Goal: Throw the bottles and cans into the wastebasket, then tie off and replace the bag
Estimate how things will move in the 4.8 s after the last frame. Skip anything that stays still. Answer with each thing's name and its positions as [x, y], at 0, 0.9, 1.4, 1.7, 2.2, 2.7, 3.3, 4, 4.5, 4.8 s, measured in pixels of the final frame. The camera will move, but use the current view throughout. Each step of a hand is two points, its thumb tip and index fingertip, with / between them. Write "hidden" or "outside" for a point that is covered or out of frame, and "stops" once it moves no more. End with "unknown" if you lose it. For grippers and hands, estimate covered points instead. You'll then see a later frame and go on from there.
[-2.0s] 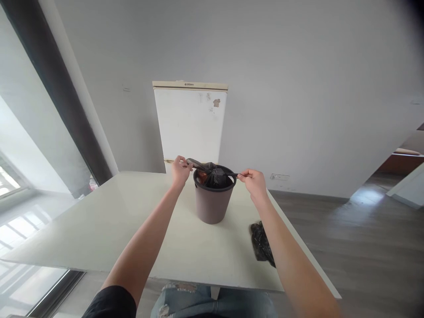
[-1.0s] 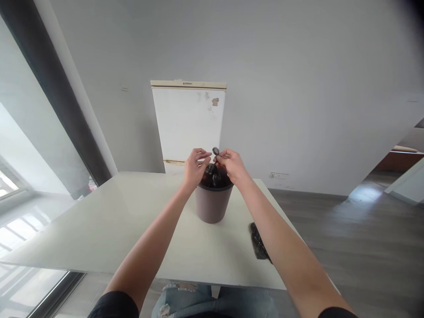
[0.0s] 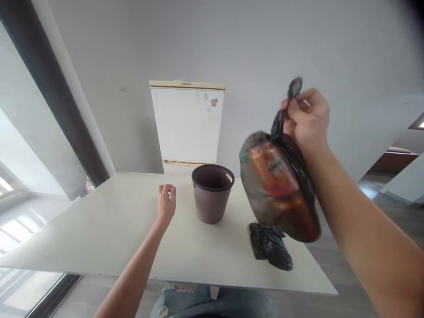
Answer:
black trash bag filled with cans and bottles: [278, 184] [261, 192] [250, 196] [251, 199] [251, 199] [250, 194] stops
empty black trash bag: [270, 246] [270, 246] [270, 246] [270, 246] [270, 246] [270, 246] [266, 244] [229, 219] [215, 227] [218, 231]
left hand: [173, 188]/[175, 190] [175, 208]/[176, 210] [175, 208]/[176, 210] [175, 207]/[176, 211] [176, 207]/[176, 211] [175, 207]/[176, 211] [175, 208]/[176, 211] [182, 211]/[186, 209] [188, 216]/[187, 217] [186, 213]/[189, 215]
right hand: [287, 99]/[298, 105] [258, 154]/[264, 155] [236, 171]/[241, 170] [241, 182]/[243, 172] [250, 202]/[251, 183] [261, 196]/[249, 183] [261, 244]/[259, 233] [247, 213]/[242, 210] [246, 217]/[241, 214] [245, 217]/[240, 216]

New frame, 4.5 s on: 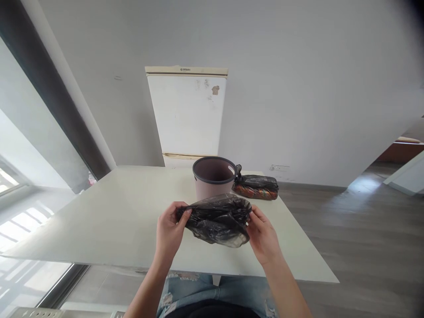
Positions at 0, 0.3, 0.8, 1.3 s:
empty black trash bag: [217, 220] [220, 224] [216, 248] [226, 241]
left hand: [190, 209]/[189, 210] [187, 206]/[191, 208] [188, 205]/[193, 207] [184, 211]/[182, 202]
right hand: [250, 210]/[245, 206] [249, 210]/[244, 209] [237, 224]/[231, 217] [287, 204]/[283, 203]

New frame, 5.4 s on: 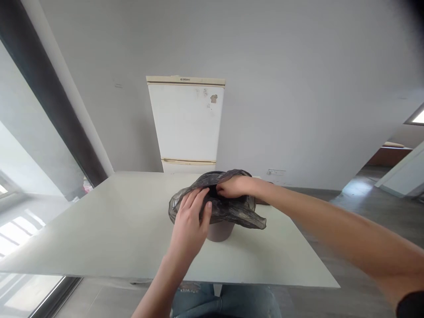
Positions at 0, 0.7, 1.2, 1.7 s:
left hand: [208, 203]/[210, 189] [205, 212]/[201, 194] [198, 210]/[195, 191] [195, 215]/[190, 191]
right hand: [220, 193]/[220, 195] [225, 174]/[224, 182] [244, 206]/[241, 200] [256, 200]/[256, 191]

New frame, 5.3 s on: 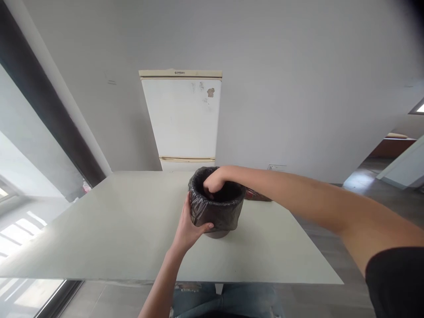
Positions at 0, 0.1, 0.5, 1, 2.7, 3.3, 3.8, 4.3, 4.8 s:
black trash bag filled with cans and bottles: [257, 195] [257, 195] [257, 195] [257, 195] [270, 188] [258, 244] [259, 235] [243, 230] [233, 233]
empty black trash bag: [216, 201] [216, 201] [216, 200] [216, 201] [206, 191] [206, 191] [204, 191] [202, 184] [203, 184]
mauve plastic wastebasket: [217, 207] [216, 207] [216, 206] [217, 204] [207, 194] [207, 194] [206, 194] [204, 187] [205, 188]
left hand: [211, 222]/[188, 192] [210, 223]/[186, 194] [207, 231]/[184, 202] [208, 228]/[201, 213] [196, 229]/[197, 231] [212, 240]/[213, 229] [209, 220]/[195, 207] [189, 213]/[184, 208] [214, 225]/[215, 222]
right hand: [210, 190]/[207, 189] [213, 182]/[208, 185] [260, 193]/[261, 189] [225, 232]/[231, 213] [279, 176]/[277, 173] [252, 207]/[248, 209] [254, 208]/[251, 211] [241, 207]/[237, 211] [226, 217]/[219, 216]

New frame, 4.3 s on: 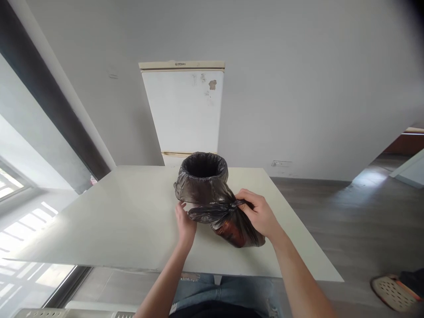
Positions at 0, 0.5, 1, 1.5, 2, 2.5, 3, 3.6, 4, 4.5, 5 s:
black trash bag filled with cans and bottles: [235, 225] [228, 228] [225, 227] [225, 228] [219, 225] [220, 223] [211, 231] [215, 231] [219, 230] [221, 231] [226, 234]
orange soda can: hidden hidden hidden hidden hidden hidden hidden hidden [217, 254] [221, 262] [215, 251]
left hand: [188, 207]/[183, 202] [212, 219]/[213, 217] [200, 217]/[200, 220] [206, 226]/[210, 229] [182, 218]/[184, 220] [193, 219]/[194, 223] [162, 209]/[165, 209] [198, 245]/[203, 249] [207, 255]/[208, 239] [218, 276]/[222, 247] [212, 271]/[211, 236]
right hand: [239, 202]/[234, 206] [224, 212]/[216, 211] [226, 231]/[220, 234] [222, 224]/[212, 222] [234, 209]/[227, 209] [216, 233]/[209, 229] [243, 228]/[248, 235] [217, 254]/[206, 255] [230, 239]/[219, 234] [235, 241]/[223, 236] [247, 241]/[235, 235]

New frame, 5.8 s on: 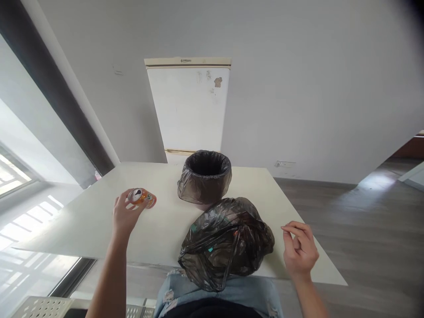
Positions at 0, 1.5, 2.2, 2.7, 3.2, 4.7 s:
orange soda can: [143, 199] [155, 196] stops
left hand: [148, 200]/[136, 190] [225, 247]/[239, 238] [251, 245]/[257, 232] [248, 242]/[253, 233] [244, 240]/[251, 231] unknown
right hand: [284, 231]/[281, 230] [272, 226]/[269, 227] [268, 229]/[265, 231] [267, 230]/[265, 233] [266, 229]/[265, 233] [259, 230]/[260, 235]

